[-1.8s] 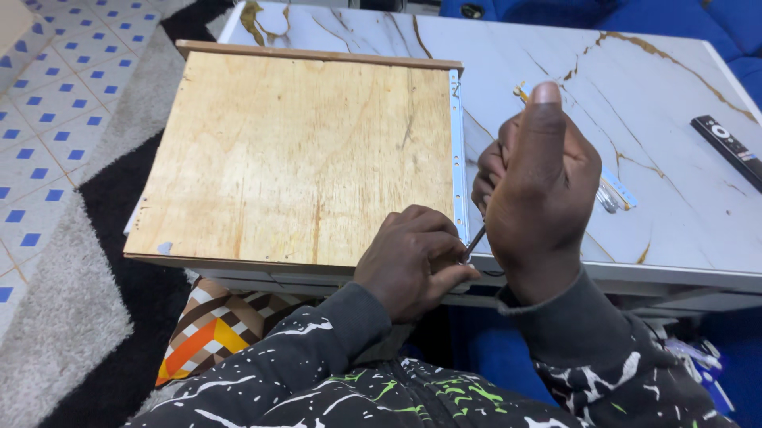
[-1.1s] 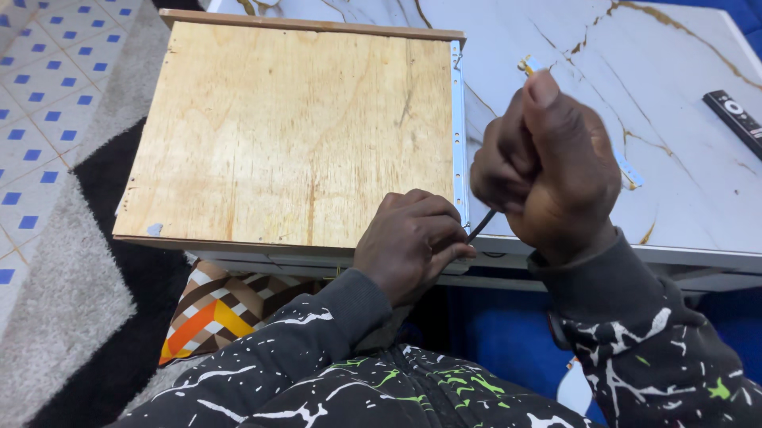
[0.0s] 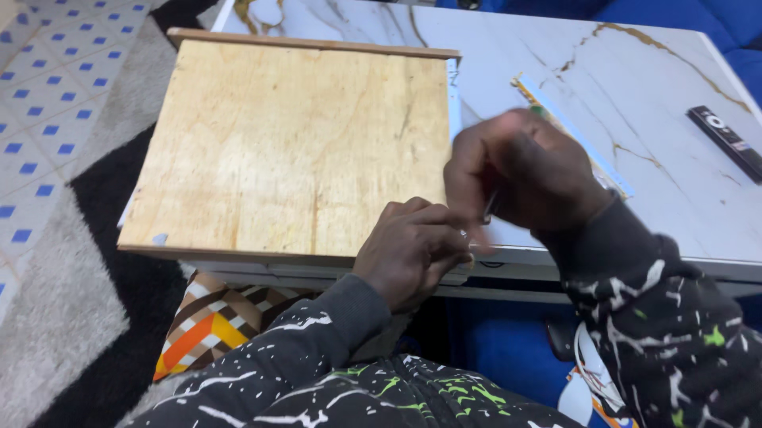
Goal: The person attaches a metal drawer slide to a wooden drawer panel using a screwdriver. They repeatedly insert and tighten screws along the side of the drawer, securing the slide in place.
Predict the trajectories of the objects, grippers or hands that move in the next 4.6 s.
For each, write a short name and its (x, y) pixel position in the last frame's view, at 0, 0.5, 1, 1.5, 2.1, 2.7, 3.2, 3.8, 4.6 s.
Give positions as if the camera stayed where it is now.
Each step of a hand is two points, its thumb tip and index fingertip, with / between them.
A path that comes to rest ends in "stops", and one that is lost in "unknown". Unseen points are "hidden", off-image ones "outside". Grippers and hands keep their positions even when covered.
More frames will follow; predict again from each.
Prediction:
red-handled screwdriver: (494, 196) (508, 216) (502, 223) (514, 200) (528, 221) (603, 247) (571, 329) (535, 327) (542, 322)
left hand: (470, 263)/(466, 253) (473, 266)/(460, 251) (471, 262)/(458, 257) (471, 260)/(462, 248) (472, 261)/(456, 256) (470, 262)/(459, 256) (467, 266)/(456, 257) (456, 235)/(444, 232) (460, 293)/(443, 204)
right hand: (510, 106)/(468, 168) (605, 119)/(540, 182) (546, 143)/(552, 203) (602, 67)/(563, 139) (622, 85)/(587, 167) (683, 103)/(657, 180) (501, 238)/(502, 245) (473, 263)/(473, 250) (487, 258)/(487, 251)

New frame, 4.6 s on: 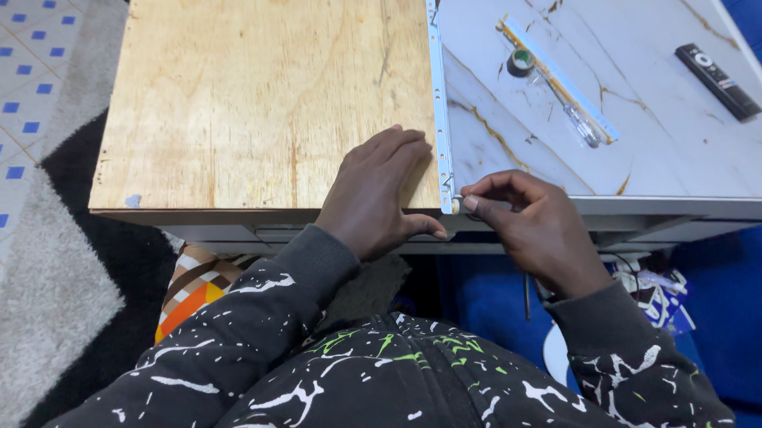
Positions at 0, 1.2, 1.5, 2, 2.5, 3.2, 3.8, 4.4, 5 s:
red-handled screwdriver: (525, 259) (499, 266) (499, 268) (505, 241) (540, 232) (574, 222) (555, 216) (528, 209) (509, 227)
small metal screw: (448, 180) (448, 180) (448, 180) (448, 180) (445, 182) (544, 155) (535, 139) stops
small metal screw: hidden hidden hidden hidden hidden hidden hidden (468, 155) (450, 187)
left hand: (445, 237)/(425, 149) (442, 218)/(428, 151) (453, 227)/(430, 155) (452, 220)/(433, 148) (453, 216)/(439, 157) (460, 221)/(434, 150) (464, 215)/(436, 148) (457, 216)/(433, 146) (452, 215)/(433, 147)
right hand: (471, 202)/(471, 195) (464, 211)/(467, 207) (463, 214)/(464, 210) (457, 187)/(466, 171) (447, 172)/(448, 165) (543, 156)/(548, 158) (550, 146)/(563, 139) (479, 159)/(471, 156) (455, 191)/(454, 186)

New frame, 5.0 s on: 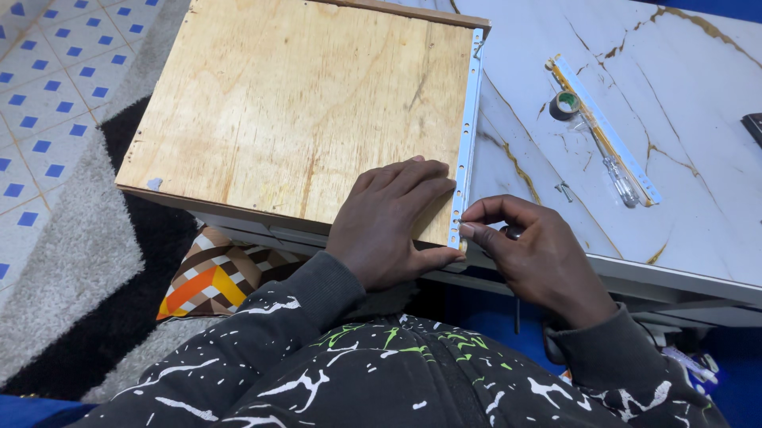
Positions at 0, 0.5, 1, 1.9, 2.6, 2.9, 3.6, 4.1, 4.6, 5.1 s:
red-handled screwdriver: (516, 279) (517, 283) (522, 286) hidden (544, 191) (529, 191) (513, 198) (515, 184) (500, 176) (525, 181)
left hand: (457, 255)/(449, 182) (456, 255)/(448, 181) (455, 258)/(447, 184) (456, 251)/(451, 186) (453, 225)/(449, 215) (455, 226)/(449, 219) (456, 226)/(452, 218) (456, 226)/(454, 218) (452, 234)/(448, 215) (502, 227)/(498, 185)
right hand: (465, 231)/(466, 224) (459, 227)/(462, 224) (451, 221)/(466, 230) (458, 228)/(465, 214) (737, 105)/(634, 149) (700, 99)/(609, 141) (614, 91)/(556, 129) (499, 129)/(519, 112) (511, 173)/(505, 110) (496, 122)/(558, 138)

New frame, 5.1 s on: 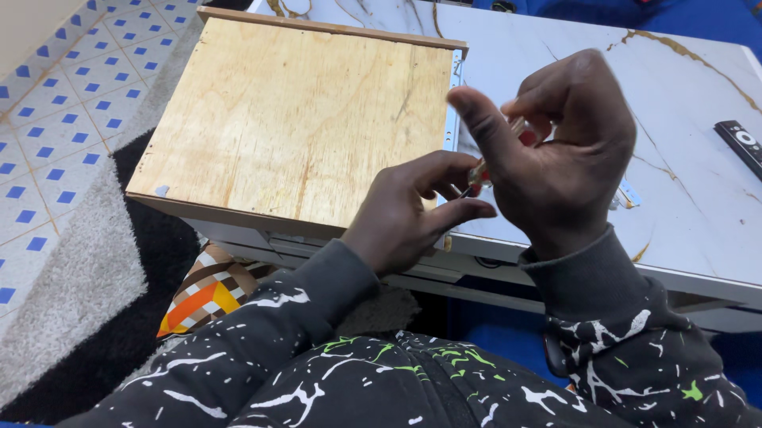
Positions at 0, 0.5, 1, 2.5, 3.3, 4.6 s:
red-handled screwdriver: (488, 166) (460, 184) (450, 186) (466, 163) hidden (484, 131)
left hand: (478, 217)/(474, 180) (453, 199)/(473, 198) (440, 222)/(432, 217) (444, 223)/(435, 214) stops
right hand: (458, 115)/(514, 128) (495, 74)/(489, 163) (463, 183)/(423, 159) (481, 80)/(467, 123) (451, 82)/(439, 126) (450, 146)/(462, 93)

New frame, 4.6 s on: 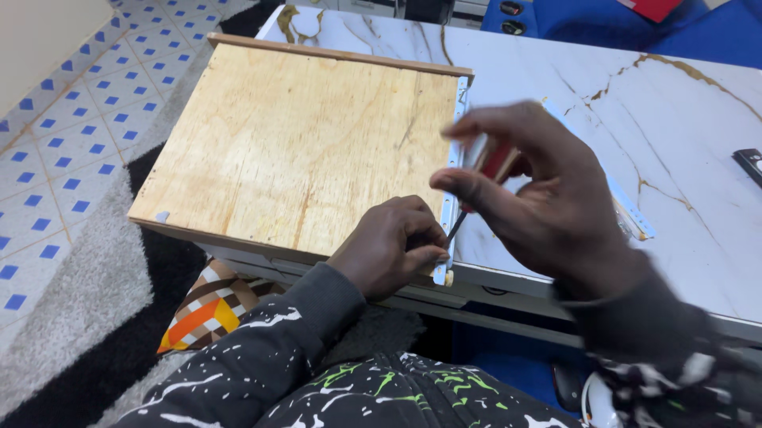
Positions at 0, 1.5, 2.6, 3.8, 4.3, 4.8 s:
red-handled screwdriver: (482, 176) (471, 193) (467, 196) (472, 190) (480, 195) (491, 191)
left hand: (445, 258)/(438, 250) (446, 256)/(437, 249) (450, 257)/(445, 245) (453, 252)/(449, 245) (451, 249)/(452, 242) (450, 249)/(453, 238)
right hand: (447, 190)/(460, 136) (467, 206)/(460, 147) (448, 238)/(447, 149) (482, 196)/(477, 138) (468, 212)/(486, 144) (476, 191)/(483, 147)

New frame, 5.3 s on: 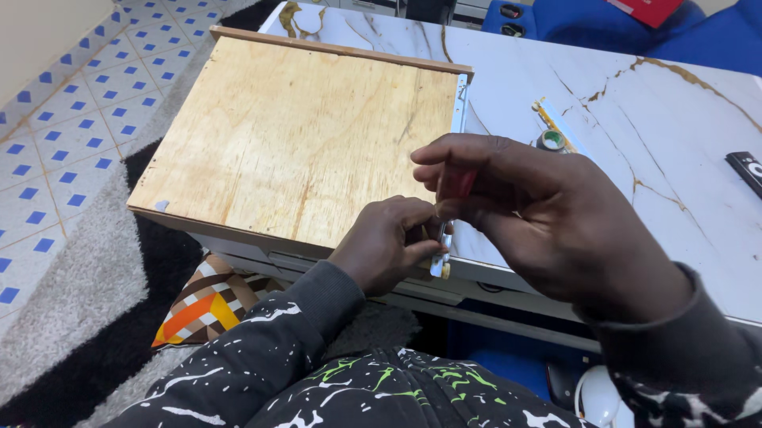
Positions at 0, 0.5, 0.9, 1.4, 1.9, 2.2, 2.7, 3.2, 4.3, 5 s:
red-handled screwdriver: (454, 196) (482, 185) (481, 190) (488, 199) (482, 196) (479, 190) (493, 201) (585, 185) (502, 100) (534, 144)
wooden drawer with metal slide: (313, 145) (313, 145) (313, 145) (313, 145) (313, 145) (313, 145) (313, 145) (313, 145) (317, 157) (323, 157)
left hand: (440, 251)/(441, 228) (447, 279)/(438, 207) (446, 289)/(433, 208) (450, 295)/(432, 216) (447, 290)/(447, 215) (454, 285)/(446, 226) (436, 255)/(434, 245) (431, 281)/(432, 259) (311, 232)/(330, 246) (280, 215)/(290, 230)
right hand: (456, 214)/(428, 157) (452, 201)/(470, 135) (479, 203)/(479, 144) (453, 195)/(496, 149) (467, 212)/(485, 166) (452, 193)/(491, 152) (460, 198)/(511, 157) (565, 160)/(581, 144) (465, 64)/(466, 72) (496, 112)/(499, 120)

